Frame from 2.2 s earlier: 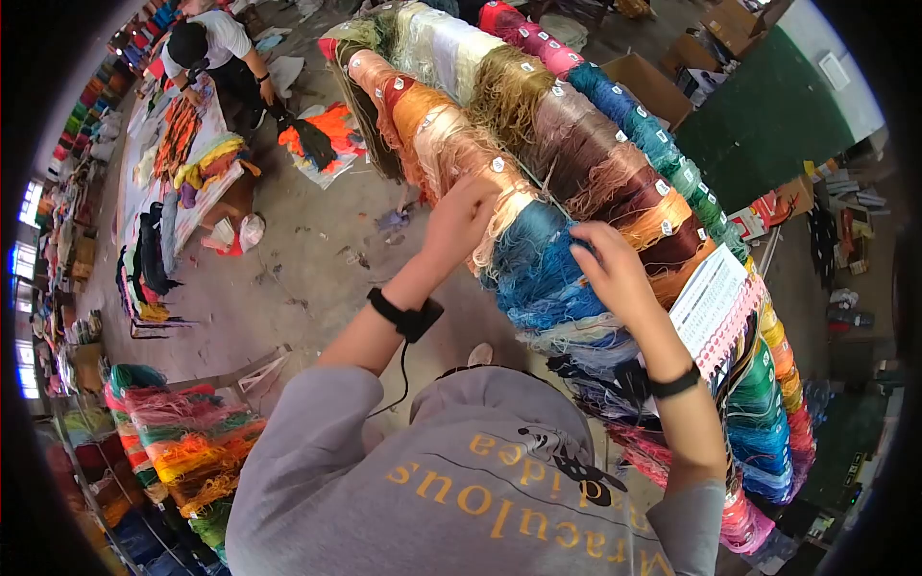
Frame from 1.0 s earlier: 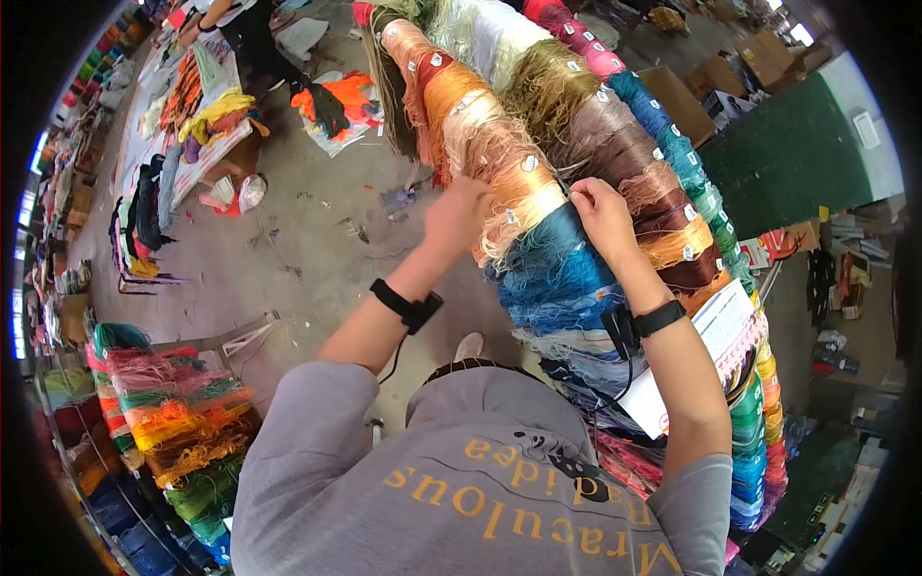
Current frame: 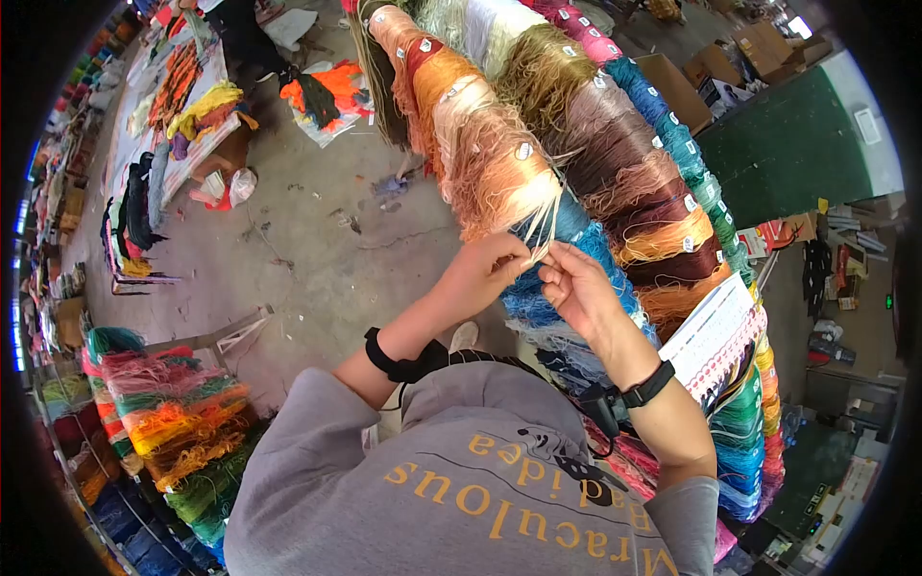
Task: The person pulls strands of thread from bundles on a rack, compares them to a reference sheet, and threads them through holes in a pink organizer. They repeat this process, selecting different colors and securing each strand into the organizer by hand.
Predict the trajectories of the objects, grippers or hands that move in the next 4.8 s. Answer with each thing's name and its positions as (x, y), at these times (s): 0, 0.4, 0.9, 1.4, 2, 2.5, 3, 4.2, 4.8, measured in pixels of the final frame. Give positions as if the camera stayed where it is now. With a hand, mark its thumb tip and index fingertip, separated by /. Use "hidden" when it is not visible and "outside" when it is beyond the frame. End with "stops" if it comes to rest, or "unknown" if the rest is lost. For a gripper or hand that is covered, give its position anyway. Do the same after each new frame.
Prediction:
cream thread strand: (542, 235) (540, 236) (540, 246) (539, 251) (539, 246) (539, 245) (549, 249) (643, 253) (703, 248)
left hand: (524, 263)/(526, 260) (523, 234)/(527, 241) (507, 228)/(506, 238) (505, 229)/(496, 243) (511, 237)/(503, 253) (507, 236)/(498, 250) (501, 227)/(491, 244) (522, 179)/(540, 185) (557, 188)/(561, 185)
right hand: (556, 244)/(547, 247) (545, 246)/(535, 249) (550, 260)/(541, 266) (549, 265)/(540, 273) (537, 248)/(528, 250) (532, 250)/(529, 253) (547, 257)/(534, 262) (701, 281)/(677, 292) (823, 338)/(818, 325)

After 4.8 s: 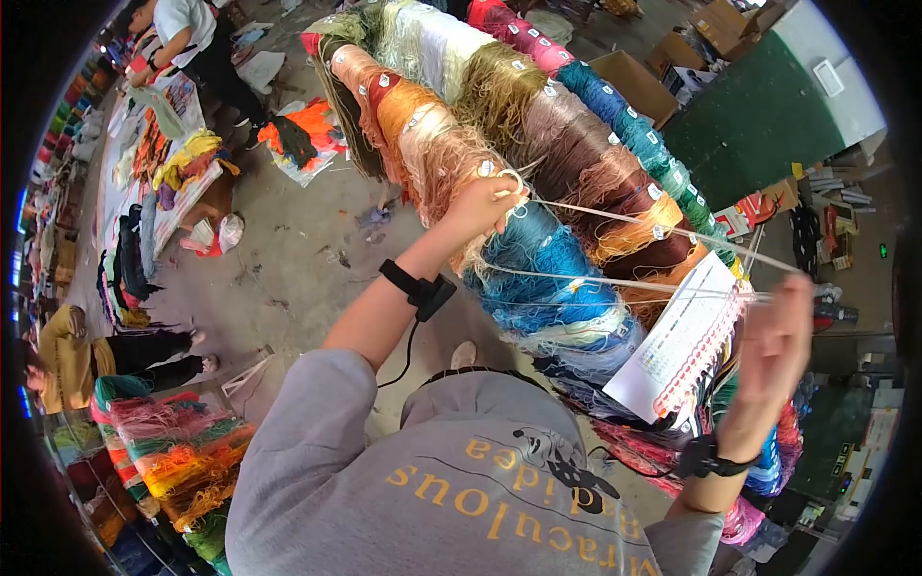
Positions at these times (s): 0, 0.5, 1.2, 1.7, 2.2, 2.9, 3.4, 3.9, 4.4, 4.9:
cream thread strand: (663, 230) (526, 216) (515, 197) (518, 194) (560, 172) (564, 192) (737, 278) (746, 442) (788, 444) (820, 430)
left hand: (520, 198)/(524, 195) (524, 200)/(534, 212) (470, 218)/(475, 230) (462, 207)/(471, 219) (471, 226)/(475, 235) (457, 228)/(458, 222) (605, 278)/(587, 291) (585, 261)/(582, 280) (806, 425)/(809, 416) (738, 378)/(723, 385)
right hand: (800, 293)/(792, 281) (560, 180)/(545, 193) (538, 174)/(539, 187) (539, 186)/(540, 188) (551, 180)/(554, 183) (563, 180)/(565, 194) (855, 279)/(838, 270) (821, 519)/(819, 518) (816, 429)/(808, 428) unknown

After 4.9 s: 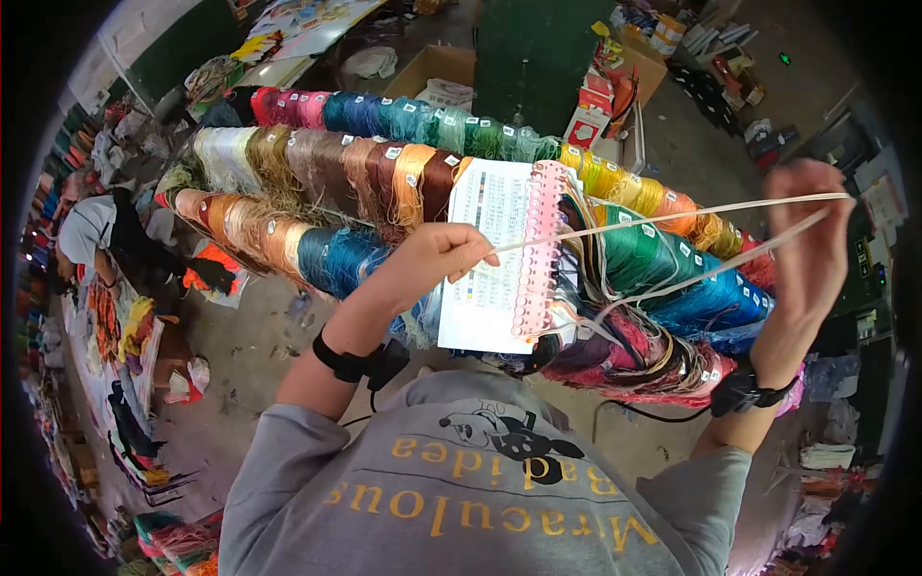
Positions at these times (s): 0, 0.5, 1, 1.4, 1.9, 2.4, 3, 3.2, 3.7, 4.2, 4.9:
cream thread strand: (677, 216) (683, 245) (626, 283) (529, 257) (539, 245) (493, 172) (481, 171) (486, 167) (524, 215) (447, 171) (475, 159)
left hand: (487, 246)/(491, 265) (479, 265)/(482, 278) (517, 208)/(518, 203) (533, 208)/(537, 202) (544, 195)/(547, 195) (476, 122)/(487, 120) (458, 127)/(474, 137) (446, 115)/(473, 107) (507, 181)/(512, 180) (374, 136)/(385, 148) (233, 121)/(236, 126)
right hand: (839, 194)/(831, 191) (858, 219)/(857, 221) (702, 150)/(693, 145) (552, 194)/(549, 198) (552, 196)/(554, 199) (545, 203)/(554, 196) (548, 209)/(552, 196) (547, 210)/(550, 199) (537, 216)/(552, 191) (531, 211)/(543, 184) (531, 212)/(536, 184)

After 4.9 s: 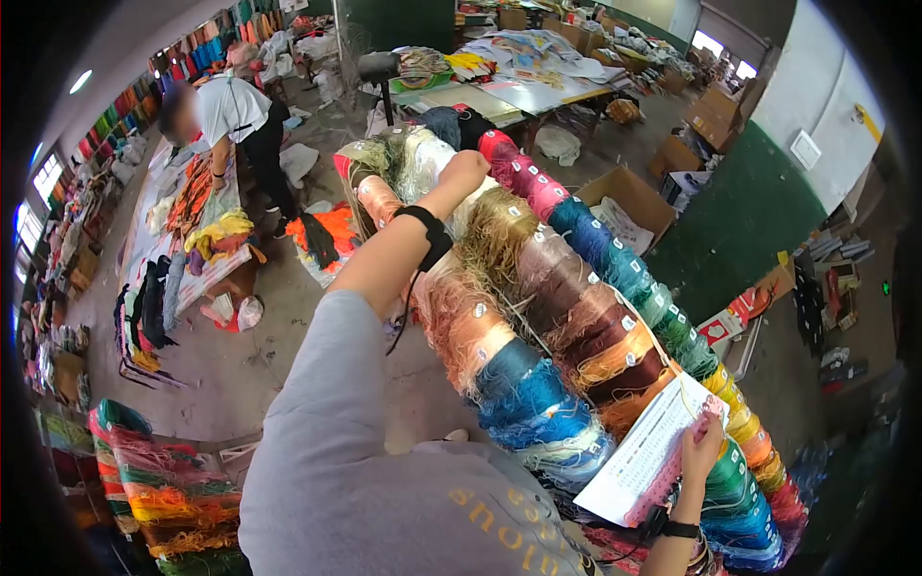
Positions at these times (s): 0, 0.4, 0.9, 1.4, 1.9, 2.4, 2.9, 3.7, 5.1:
white thread strand: hidden hidden hidden hidden (447, 189) (452, 189) (450, 194) (444, 192) (560, 243)
left hand: (488, 163)/(485, 168) (467, 187)/(461, 187) (453, 173)/(450, 183) (459, 190)/(456, 191) (447, 185)/(444, 189) (445, 190)/(453, 188) (453, 202)/(451, 193) (445, 190)/(445, 191) (541, 291)/(570, 220)
right hand: (693, 432)/(708, 413) (693, 430)/(705, 413) (693, 431)/(706, 411) (695, 429)/(706, 412) (695, 429)/(706, 410) (694, 429)/(705, 410) (695, 428)/(705, 411) (694, 428)/(705, 409) (575, 265)/(564, 277)

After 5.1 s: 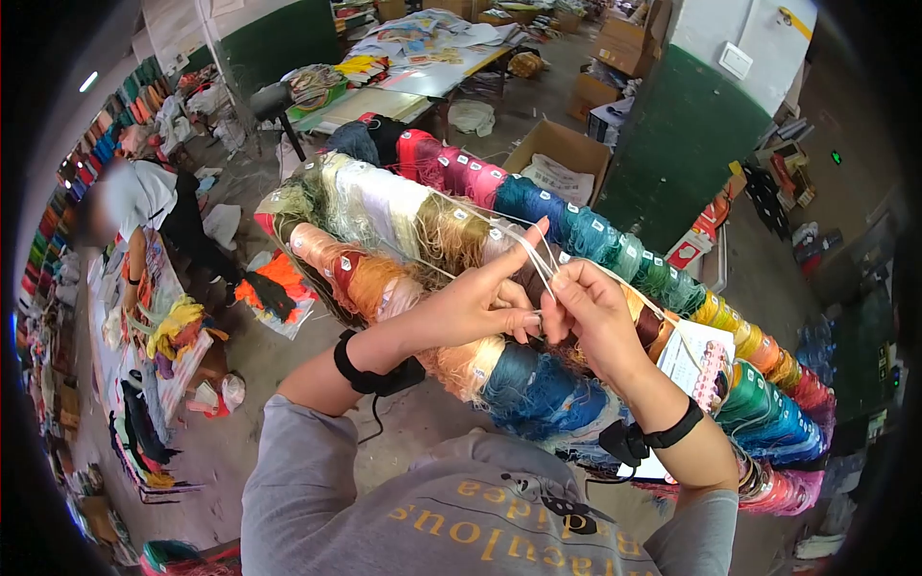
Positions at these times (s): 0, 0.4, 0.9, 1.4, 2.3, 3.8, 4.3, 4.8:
pink thread organizer: (712, 389) (712, 389) (712, 389) (712, 389) (705, 418) stops
white thread strand: (536, 259) (696, 328) (732, 398) (731, 436) (711, 386) (704, 374) (716, 379) (741, 378)
left hand: (532, 318)/(538, 227) (530, 312)/(540, 316) (607, 357)/(602, 359) (690, 393)/(690, 386) (714, 376)/(711, 370) (698, 368)/(694, 370) (722, 389)/(724, 378) (723, 337)/(730, 347)
right hand: (561, 279)/(552, 295) (839, 339)/(829, 326) (837, 423)/(835, 418) (842, 427)/(844, 420) (723, 378)/(722, 374) (715, 381)/(718, 374) (721, 387)/(724, 380) (705, 394)/(722, 375)

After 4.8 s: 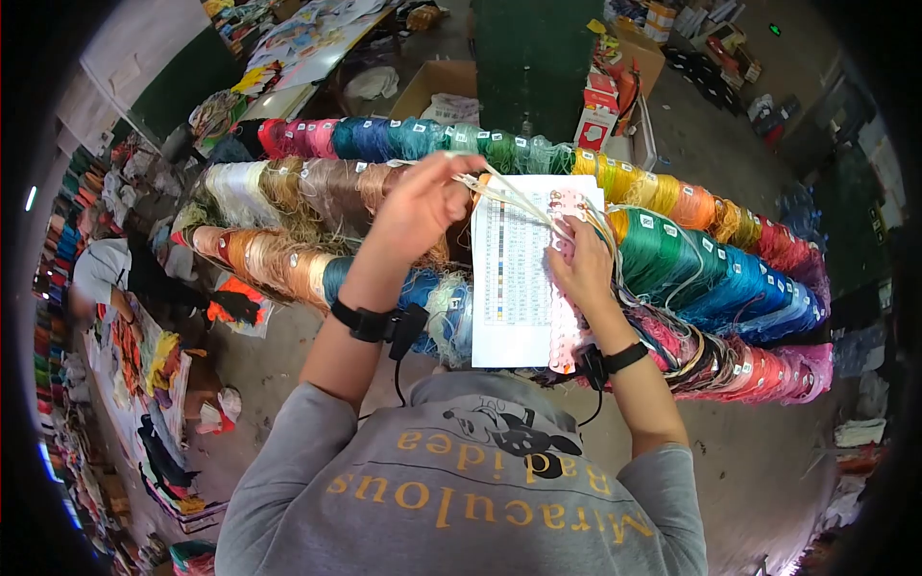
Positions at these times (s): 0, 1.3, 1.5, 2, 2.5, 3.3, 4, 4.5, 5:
pink thread organizer: (566, 282) (609, 276) (764, 324) (745, 307) (581, 269) (574, 263) (582, 263) (578, 258) (573, 254)
cream thread strand: (493, 193) (534, 185) (679, 208) hidden hidden hidden hidden hidden hidden
white thread strand: (519, 199) (548, 220) (690, 243) (748, 453) hidden hidden hidden hidden hidden
left hand: (439, 157)/(460, 164) (479, 260)/(477, 260) (476, 259)/(476, 258) (475, 256)/(475, 256) (473, 256)/(474, 257) (344, 127)/(343, 133) (384, 124)/(377, 116) (373, 113)/(371, 112) (377, 92)/(375, 97)
right hand: (555, 250)/(568, 221) (602, 291)/(624, 255) (758, 309)/(775, 293) (742, 318)/(761, 303) (576, 288)/(583, 264) (596, 294)/(604, 275) (611, 327)/(618, 316) (603, 313)/(612, 302) (598, 305)/(606, 292)

